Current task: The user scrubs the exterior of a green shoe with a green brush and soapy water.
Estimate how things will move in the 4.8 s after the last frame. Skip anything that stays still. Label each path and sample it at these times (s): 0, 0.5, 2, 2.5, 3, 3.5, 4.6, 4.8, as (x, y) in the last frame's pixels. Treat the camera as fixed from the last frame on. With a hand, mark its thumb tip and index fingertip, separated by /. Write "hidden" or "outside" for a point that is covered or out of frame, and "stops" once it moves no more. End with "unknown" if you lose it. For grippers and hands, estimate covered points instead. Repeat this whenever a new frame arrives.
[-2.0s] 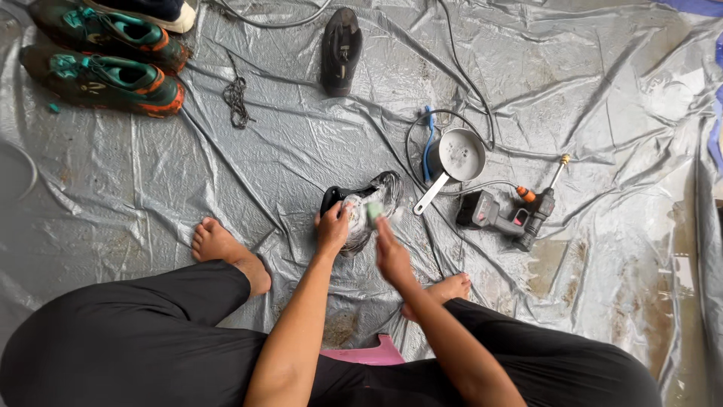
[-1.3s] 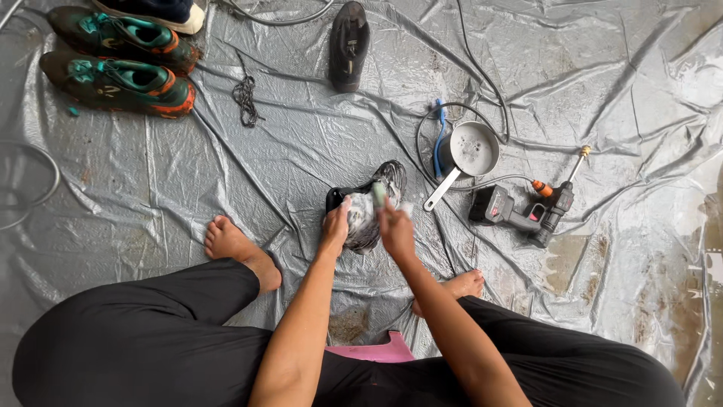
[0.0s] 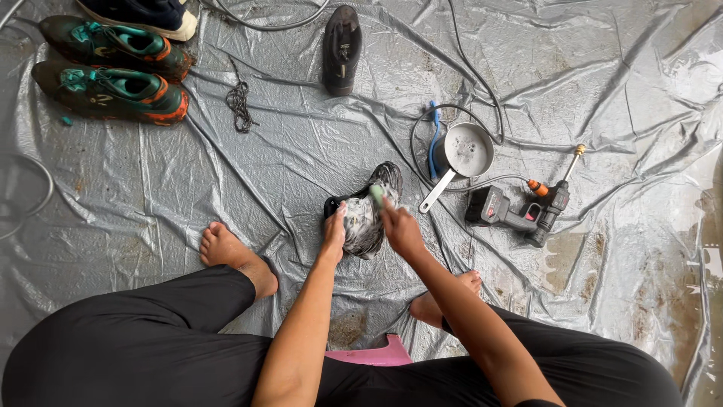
green scrub brush: (377, 196) (356, 204) (380, 193) (365, 197) (393, 198) (366, 213) (383, 205) (372, 212)
right hand: (380, 215)/(380, 199) (360, 226)/(360, 207) (381, 209)/(382, 197) (369, 212)/(366, 199) (394, 214)/(397, 199) (371, 233)/(368, 213) (390, 224)/(386, 206) (376, 228)/(374, 209)

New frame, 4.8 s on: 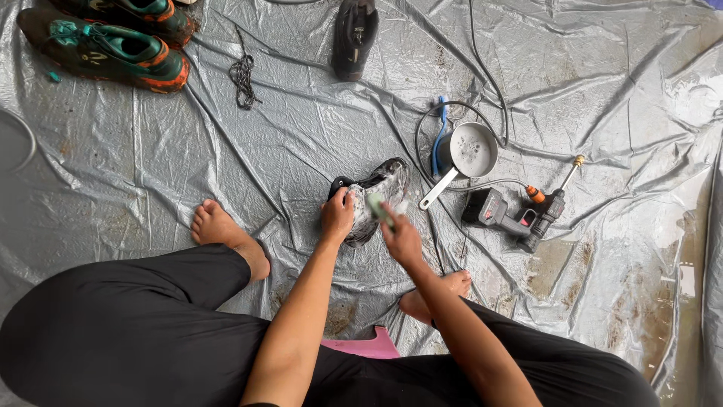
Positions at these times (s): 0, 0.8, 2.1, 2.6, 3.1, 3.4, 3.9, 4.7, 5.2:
soapy dark shoe: (366, 203) (360, 201) (362, 196) (361, 204) (362, 197) (366, 197) (362, 199) (373, 191) (369, 181)
green scrub brush: (376, 206) (380, 193) (340, 233) (371, 189) (341, 213) (348, 191) (340, 237) (384, 209) (346, 209)
left hand: (351, 193)/(350, 192) (338, 192)/(342, 191) (335, 194)/(340, 194) (337, 192)/(340, 190) (322, 186)/(330, 194) (320, 183)/(342, 192) (311, 185)/(339, 196) (337, 184)/(313, 174) (342, 186)/(340, 190)
right hand: (378, 223)/(378, 203) (382, 208)/(381, 193) (350, 247)/(343, 231) (372, 207)/(373, 186) (348, 232)/(341, 211) (353, 208)/(351, 188) (348, 253)/(337, 236) (379, 222)/(388, 210) (351, 225)/(355, 203)

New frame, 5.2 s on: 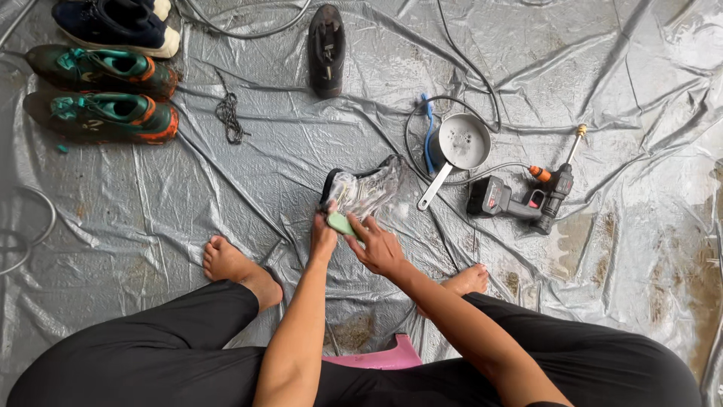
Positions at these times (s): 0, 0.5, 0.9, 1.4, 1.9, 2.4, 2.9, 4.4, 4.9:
soapy dark shoe: (359, 192) (351, 192) (349, 189) (356, 178) (349, 192) (348, 194) (341, 209) (346, 214) (348, 214)
green scrub brush: (340, 224) (382, 177) (377, 176) (334, 191) (361, 177) (373, 184) (358, 223) (388, 188) (368, 223)
left hand: (333, 201)/(333, 205) (328, 200)/(335, 207) (328, 187)/(316, 182) (325, 191)/(322, 187) (318, 199)/(319, 195) (335, 194)/(324, 196) (321, 205)/(305, 218) (333, 215)/(310, 226) (333, 213)/(311, 222)
right hand: (347, 239)/(348, 216) (382, 191)/(390, 175) (381, 197)/(385, 172) (342, 207)/(341, 183) (363, 193)/(366, 175) (378, 199)/(377, 180) (370, 237)/(361, 220) (393, 199)/(392, 190) (374, 234)/(372, 220)

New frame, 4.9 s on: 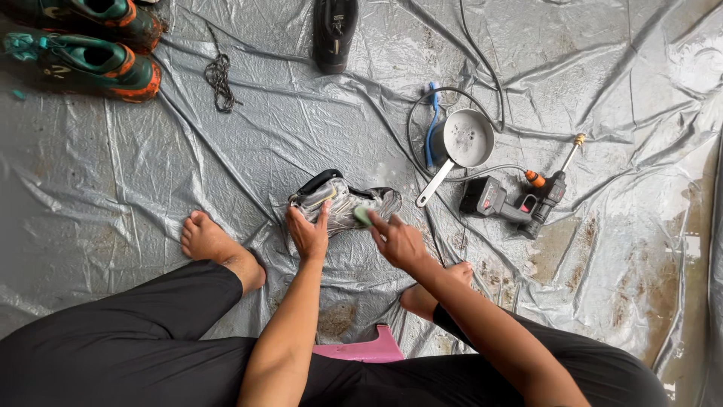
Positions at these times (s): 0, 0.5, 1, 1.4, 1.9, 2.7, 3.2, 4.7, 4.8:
soapy dark shoe: (342, 203) (343, 206) (339, 203) (343, 198) (391, 182) (390, 182) (380, 199) (372, 206) (372, 206)
green scrub brush: (364, 216) (397, 187) (384, 200) (415, 173) (437, 138) (457, 141) (425, 141) (386, 165) (388, 164)
left hand: (327, 201)/(301, 208) (329, 205)/(300, 212) (326, 200)/(299, 205) (330, 193)/(304, 193) (354, 180)/(346, 169) (378, 179)/(361, 156) (381, 178)/(373, 144) (374, 184)/(364, 165) (375, 185)/(362, 166)
right hand: (370, 229)/(368, 213) (397, 198)/(398, 186) (393, 213)/(389, 197) (408, 179)/(420, 177) (404, 160)/(417, 160) (452, 149)/(465, 157) (430, 155)/(432, 139) (375, 169)/(383, 154) (381, 168)/(388, 155)

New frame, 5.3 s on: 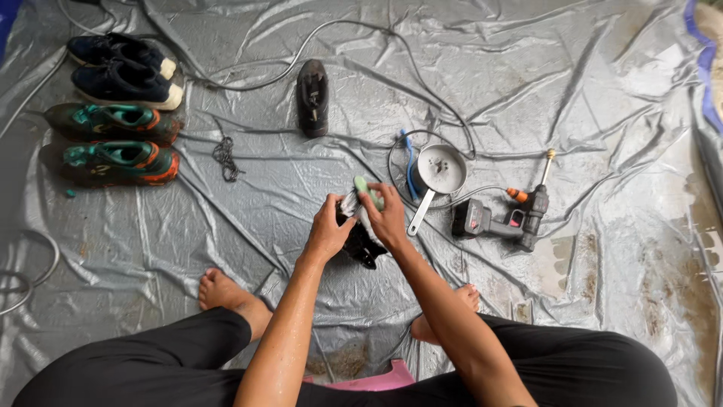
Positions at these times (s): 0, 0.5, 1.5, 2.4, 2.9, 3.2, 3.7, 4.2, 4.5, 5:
soapy dark shoe: (360, 234) (354, 234) (362, 234) (360, 230) (353, 237) (350, 235) (353, 230) (348, 232) (344, 226) (352, 214)
green scrub brush: (365, 189) (360, 191) (370, 190) (367, 187) (346, 198) (343, 198) (354, 186) (355, 191) (354, 199) (441, 184)
left hand: (354, 214)/(345, 200) (353, 220)/(340, 203) (358, 214)/(348, 204) (354, 208)/(345, 198) (348, 215)/(339, 199) (344, 215)/(335, 197) (346, 212)/(334, 198) (338, 219)/(326, 201) (330, 216)/(318, 199) (336, 196)/(325, 188)
right hand: (361, 195)/(368, 186) (356, 195)/(363, 189) (364, 194)/(373, 189) (362, 190)/(369, 188) (342, 202)/(349, 195) (339, 203)/(346, 193) (350, 189)/(355, 189) (355, 196)/(358, 198) (349, 204)/(358, 199) (440, 193)/(444, 187)

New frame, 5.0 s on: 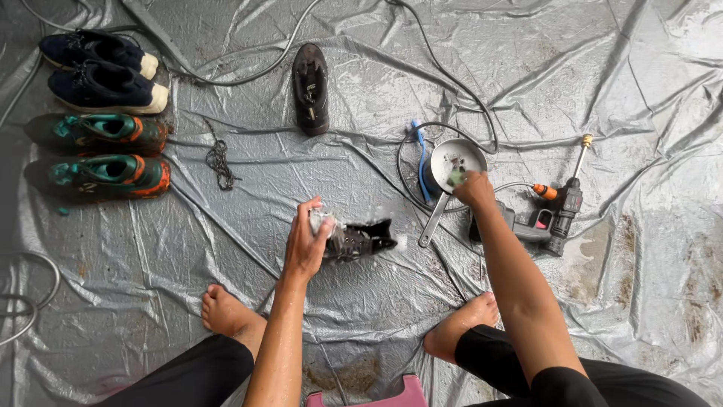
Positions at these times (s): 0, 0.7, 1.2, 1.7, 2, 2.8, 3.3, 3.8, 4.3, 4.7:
soapy dark shoe: (352, 237) (333, 239) (326, 240) (331, 242) (333, 238) (346, 241) (354, 247) (364, 259) (368, 277) (359, 279)
green scrub brush: (456, 177) (352, 230) (337, 242) (351, 244) (336, 248) (362, 240) (362, 242) (369, 247) (383, 240) (377, 248)
left hand: (333, 219)/(322, 207) (327, 255)/(324, 237) (329, 268)/(319, 243) (328, 272)/(318, 249) (332, 267)/(324, 243) (351, 276)/(331, 236) (375, 268)/(345, 229) (370, 279)/(367, 231) (357, 278)/(376, 228) (353, 249)/(365, 243)
right hand: (455, 187)/(459, 180) (355, 238)/(356, 231) (335, 252)/(339, 239) (352, 252)/(353, 246) (332, 258)/(336, 243) (363, 252)/(366, 241) (354, 248)/(359, 228) (379, 233)/(387, 245) (399, 234)/(400, 247) (394, 243)/(395, 258)

